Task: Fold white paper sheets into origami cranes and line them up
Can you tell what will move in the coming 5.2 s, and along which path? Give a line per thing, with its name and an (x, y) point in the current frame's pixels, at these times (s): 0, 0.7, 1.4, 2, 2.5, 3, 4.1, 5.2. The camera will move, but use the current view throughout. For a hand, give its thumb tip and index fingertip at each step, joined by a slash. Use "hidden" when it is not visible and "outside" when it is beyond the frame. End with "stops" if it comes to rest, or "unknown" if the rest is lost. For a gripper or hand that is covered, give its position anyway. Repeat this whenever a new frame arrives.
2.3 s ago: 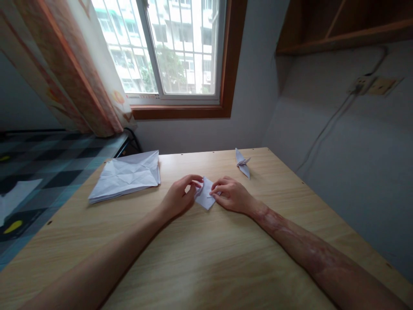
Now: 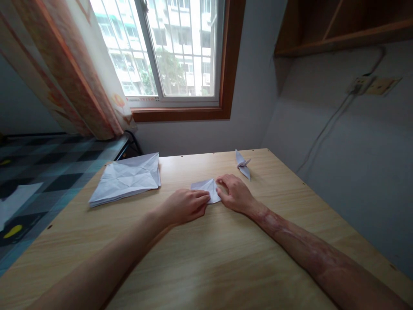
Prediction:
small partly folded white paper: (209, 190) (212, 191) (217, 200) (214, 197) (210, 197) stops
left hand: (207, 205)/(211, 202) (212, 195)/(209, 189) (210, 205)/(220, 201) (209, 203)/(211, 195) (207, 197)/(208, 184) (206, 193)/(200, 185) (206, 194)/(214, 189) (203, 199)/(211, 186)
right hand: (218, 189)/(217, 185) (218, 184)/(219, 184) (219, 190)/(217, 182) (218, 192)/(220, 188) (216, 197)/(209, 196) (217, 192)/(209, 192) (217, 194)/(211, 194) (212, 212)/(206, 201)

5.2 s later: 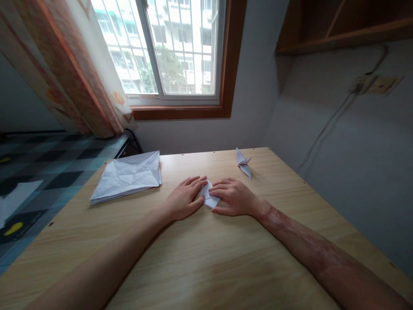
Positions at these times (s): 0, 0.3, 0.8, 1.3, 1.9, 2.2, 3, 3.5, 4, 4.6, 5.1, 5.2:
small partly folded white paper: (209, 195) (208, 189) (208, 189) (209, 188) (209, 190) (209, 189) (211, 193) (212, 189) (214, 188) (217, 189) (213, 194) (214, 193)
left hand: (204, 197)/(211, 185) (208, 200)/(212, 196) (206, 193)/(204, 198) (207, 195)/(209, 196) (202, 196)/(209, 192) (198, 193)/(206, 192) (205, 199)/(209, 195) (200, 202)/(209, 201) (206, 200)/(207, 201) (206, 197)/(207, 194) (200, 197)/(207, 195) (199, 198)/(206, 198)
right hand: (212, 211)/(207, 199) (212, 199)/(210, 199) (214, 192)/(209, 186) (215, 192)/(211, 195) (219, 195)/(210, 193) (220, 191)/(213, 190) (215, 204)/(214, 200) (222, 189)/(217, 181) (220, 187)/(220, 169) (224, 179)/(224, 189) (215, 199)/(212, 198) (217, 199)/(212, 197)

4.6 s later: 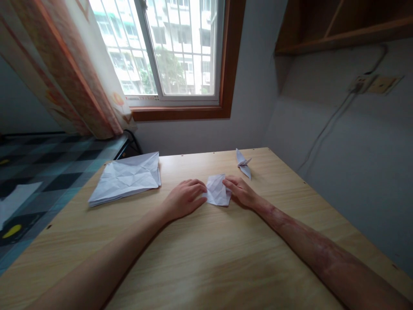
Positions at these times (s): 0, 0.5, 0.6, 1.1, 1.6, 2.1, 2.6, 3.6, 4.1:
small partly folded white paper: (217, 190) (213, 195) (213, 194) (210, 195) (207, 190) (205, 192) (205, 193) (207, 188) (209, 201)
left hand: (205, 198)/(207, 195) (200, 198)/(207, 196) (198, 199)/(206, 199) (212, 209)/(206, 200) (207, 197)/(205, 199) (201, 188)/(197, 198) (196, 190)/(200, 186) (207, 194)/(202, 193) (204, 188)/(202, 187)
right hand: (223, 180)/(224, 190) (215, 200)/(212, 199) (217, 200)/(212, 198) (214, 199)/(211, 205) (214, 204)/(215, 201) (211, 208)/(210, 206) (217, 199)/(211, 194) (213, 199)/(209, 187) (213, 195)/(210, 189)

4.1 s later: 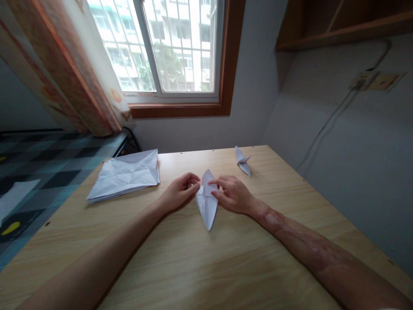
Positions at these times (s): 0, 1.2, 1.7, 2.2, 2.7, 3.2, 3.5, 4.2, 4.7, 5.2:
small partly folded white paper: (207, 199) (210, 202) (210, 202) (210, 201) (210, 205) (208, 209) (208, 207) (207, 204) (208, 203) (210, 198)
left hand: (202, 185)/(201, 184) (205, 194)/(206, 194) (206, 192)/(206, 192) (205, 191)/(206, 191) (208, 195)/(203, 199) (206, 198)/(203, 200) (207, 197)/(202, 199) (207, 194)/(207, 195) (210, 200)/(214, 199) (208, 212)/(212, 201)
right hand: (211, 193)/(209, 186) (219, 186)/(217, 187) (218, 182)/(219, 185) (221, 180)/(216, 181) (220, 180)/(217, 180) (214, 185)/(218, 189) (219, 178)/(220, 188) (215, 190)/(214, 179) (216, 187)/(215, 179) (222, 184)/(218, 183)

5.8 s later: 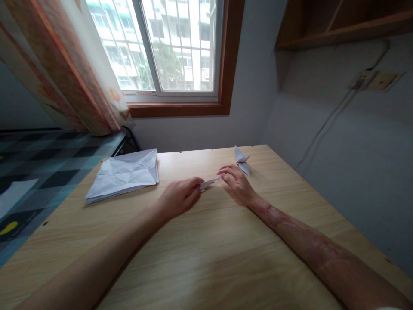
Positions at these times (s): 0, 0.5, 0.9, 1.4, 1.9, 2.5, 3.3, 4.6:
small partly folded white paper: (208, 183) (206, 188) (207, 190) (207, 191) (203, 186) (207, 192) stops
left hand: (200, 190)/(203, 188) (202, 184)/(201, 181) (203, 195)/(205, 179) (201, 193)/(203, 196) (195, 184)/(197, 183) (205, 202)/(207, 184) (205, 207)/(208, 191) (196, 209)/(203, 198)
right hand: (222, 174)/(217, 177) (218, 182)/(215, 180) (221, 183)/(217, 185) (219, 187)/(212, 186) (213, 191)/(212, 193) (211, 190)/(214, 188) (209, 196)/(214, 186) (206, 204)/(208, 194)

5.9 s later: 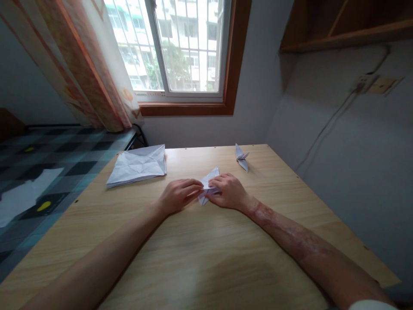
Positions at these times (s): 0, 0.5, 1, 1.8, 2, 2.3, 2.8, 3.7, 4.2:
left hand: (201, 192)/(203, 192) (209, 211)/(215, 196) (213, 208)/(215, 190) (208, 194)/(213, 189) (207, 192)/(213, 189) (200, 193)/(200, 195) (203, 198)/(202, 192) (202, 189)/(205, 185) (201, 193)/(205, 194)
right hand: (206, 196)/(209, 190) (215, 176)/(218, 187) (215, 179)/(214, 182) (218, 178)/(218, 183) (219, 176)/(218, 178) (219, 182)/(212, 172) (213, 187)/(214, 189) (214, 185)/(211, 176) (218, 182)/(210, 171)

